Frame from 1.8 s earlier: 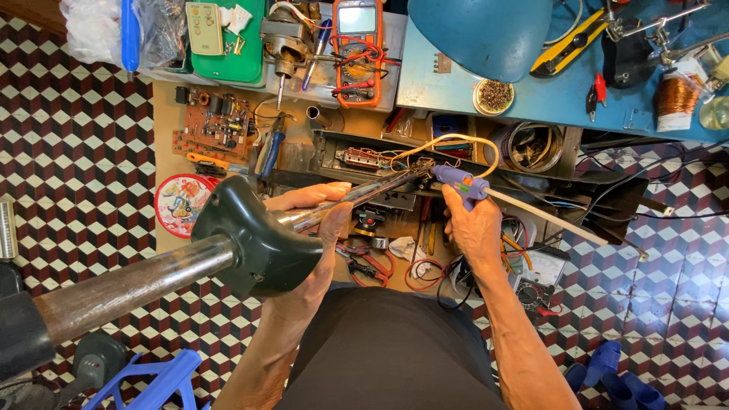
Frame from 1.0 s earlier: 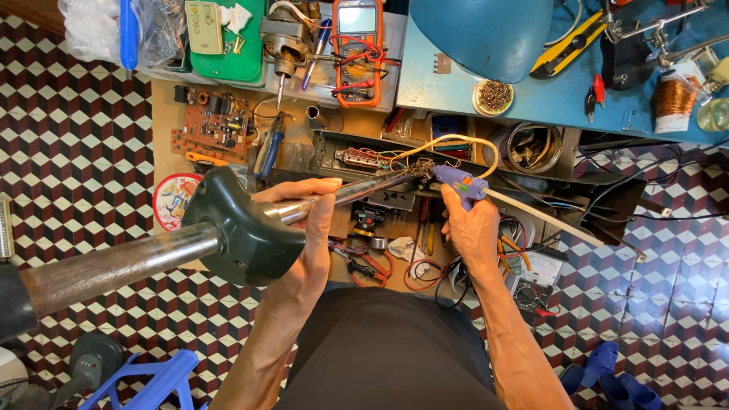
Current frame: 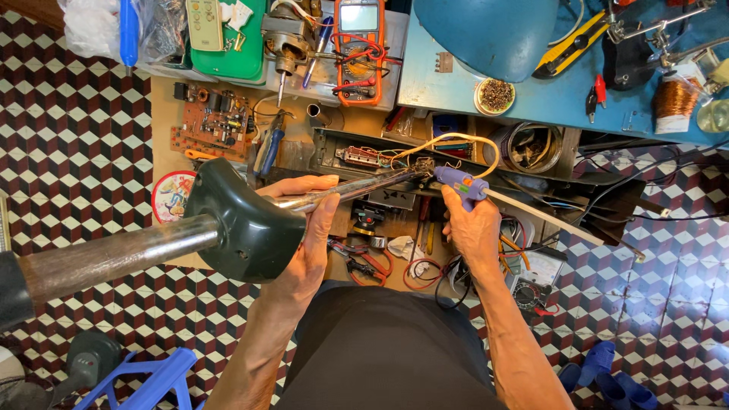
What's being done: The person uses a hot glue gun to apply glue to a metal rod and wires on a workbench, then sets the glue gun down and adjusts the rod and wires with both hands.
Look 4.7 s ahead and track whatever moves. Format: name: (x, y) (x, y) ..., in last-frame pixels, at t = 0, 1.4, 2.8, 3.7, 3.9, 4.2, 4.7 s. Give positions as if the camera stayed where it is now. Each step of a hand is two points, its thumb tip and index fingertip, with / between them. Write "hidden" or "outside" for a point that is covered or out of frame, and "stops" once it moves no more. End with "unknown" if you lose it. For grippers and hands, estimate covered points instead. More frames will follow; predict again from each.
metal fan pole with dark green collar: (248, 218) (259, 221) (258, 221) (265, 219) (268, 218) (275, 219) (278, 220)
left hand: (330, 200)/(320, 185) (332, 206)/(340, 195) (333, 204)/(338, 194) (344, 215)/(337, 208) (345, 212)/(327, 201) (345, 216)/(349, 201) (355, 211)/(353, 196)

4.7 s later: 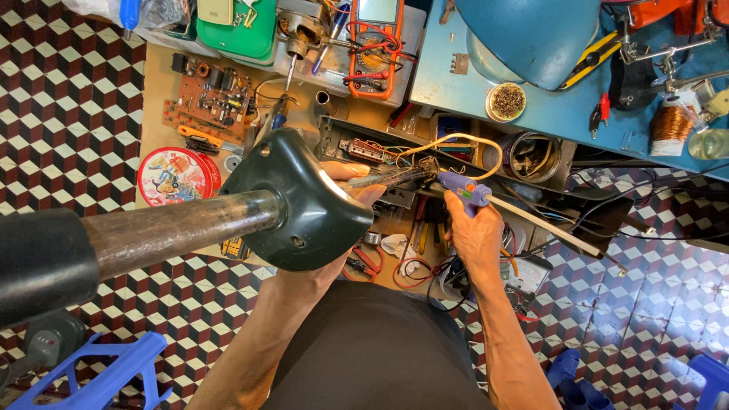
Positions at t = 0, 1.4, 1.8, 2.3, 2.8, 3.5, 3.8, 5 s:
metal fan pole with dark green collar: (294, 202) (293, 190) (290, 184) (288, 196) (288, 158) (222, 145) (233, 138) (243, 142)
blue hot glue gun: (467, 189) (464, 192) (464, 193) (468, 197) (469, 200) (460, 202) (467, 208) (464, 203)
left hand: (370, 200)/(375, 183) (372, 189)/(353, 166) (356, 186)/(377, 167) (362, 198)/(361, 179) (341, 165)/(350, 153) (295, 152)/(278, 113) (311, 156)/(302, 125) (327, 154)/(326, 142)
right hand: (450, 194)/(452, 202) (449, 198)/(452, 199) (447, 200)/(449, 203) (451, 202)/(448, 197) (450, 203)/(445, 207) (442, 203)/(442, 210) stops

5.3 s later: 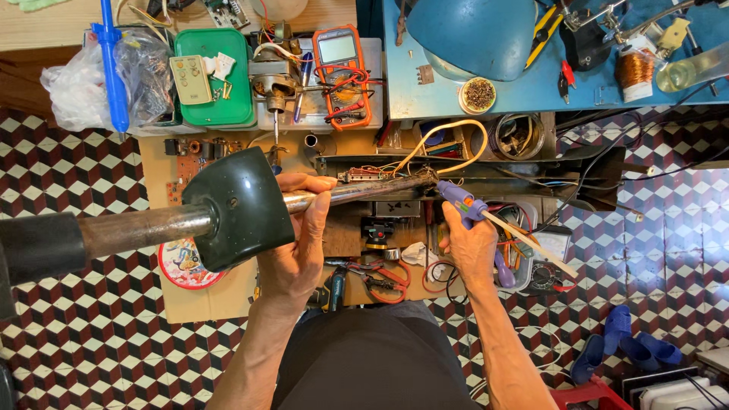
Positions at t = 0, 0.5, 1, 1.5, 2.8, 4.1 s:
metal fan pole with dark green collar: (248, 211) (242, 207) (240, 204) (239, 197) (239, 192) (242, 218)
left hand: (322, 199)/(320, 187) (318, 195)/(313, 183) (317, 194)/(303, 179) (309, 190)/(290, 175) (304, 184)/(284, 174) (306, 206)/(287, 192)

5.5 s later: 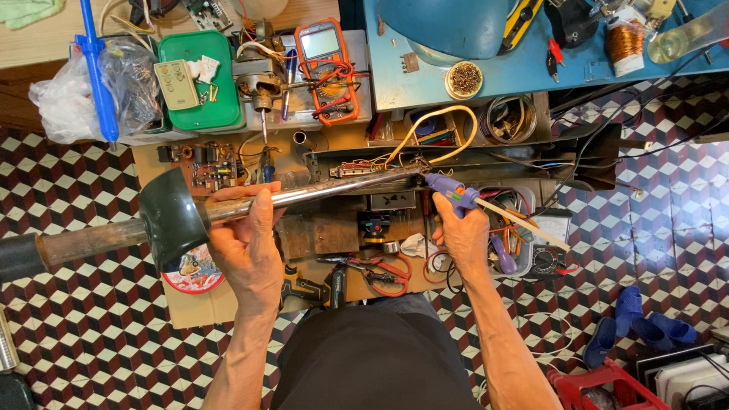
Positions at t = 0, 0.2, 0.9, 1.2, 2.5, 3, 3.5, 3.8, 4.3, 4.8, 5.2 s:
metal fan pole with dark green collar: (228, 211) (226, 212) (224, 222) (235, 222) (284, 221) (302, 264) (291, 258) (291, 247) (272, 228) (277, 224) (315, 256)
blue hot glue gun: (454, 191) (461, 196) (472, 211) (533, 233) outside hidden hidden hidden (697, 273) (680, 288) (672, 274)
left hand: (262, 197)/(257, 191) (258, 197)/(249, 192) (234, 206)/(223, 198) (224, 206)/(220, 205) (256, 208)/(252, 205) (312, 234)/(309, 232) (298, 234)/(297, 236) (297, 227)/(291, 228) (285, 210)/(284, 210) (274, 209)/(276, 210) (356, 218)/(354, 214)
right hand: (438, 197)/(439, 209) (444, 201)/(442, 207) (456, 214)/(445, 221) (543, 239)/(507, 230) outside (605, 198)/(602, 187) (597, 201)/(597, 190) (614, 227)/(616, 215) (688, 283)/(680, 273) (670, 295)/(661, 282) (667, 285)/(644, 274)

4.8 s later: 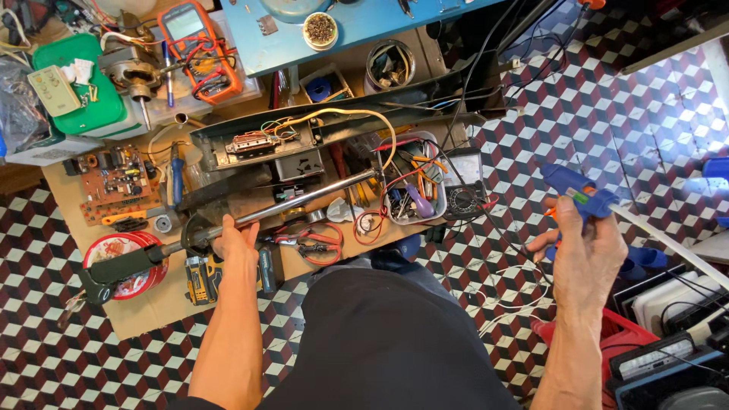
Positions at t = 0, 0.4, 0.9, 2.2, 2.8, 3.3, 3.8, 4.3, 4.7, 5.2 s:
metal fan pole with dark green collar: (228, 228) (236, 234) (255, 229) stops
blue hot glue gun: (579, 194) (575, 186) (586, 148) (667, 55) outside (664, 81) (644, 78) (660, 64) (718, 60) outside
left hand: (227, 216)/(231, 218) (284, 200)/(285, 198) (473, 74)/(469, 82) (584, 93)/(576, 88) (542, 203)/(528, 200) (478, 209)/(474, 204) (478, 199)/(477, 193) (491, 200)/(491, 194) (537, 196)/(541, 186) (570, 183)/(576, 166)
right hand: (567, 201)/(566, 195) (567, 195)/(555, 194) (584, 154)/(560, 169) (661, 89)/(631, 89) outside (671, 111)/(649, 108) (664, 106)/(633, 99) (661, 106)/(639, 73) outside outside

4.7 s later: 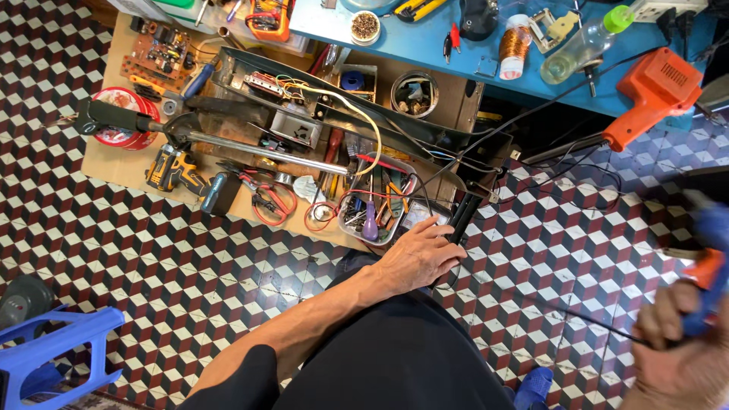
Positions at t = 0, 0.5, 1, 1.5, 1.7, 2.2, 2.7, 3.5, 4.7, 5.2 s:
blue hot glue gun: (709, 256) (725, 373) (728, 352) outside outside outside outside outside (551, 261) (561, 243)
left hand: (457, 262)/(465, 255) (480, 265)/(491, 253) (406, 135)/(411, 123) (424, 72)/(427, 62) (486, 28)/(491, 12) outside outside (504, 253)/(527, 245) (441, 228)/(450, 219) (439, 237)/(448, 227)
right hand: (719, 313)/(702, 308) outside outside outside outside/(708, 278) outside/(699, 263) outside/(728, 279) outside (647, 274)/(643, 272) (632, 267)/(616, 259)

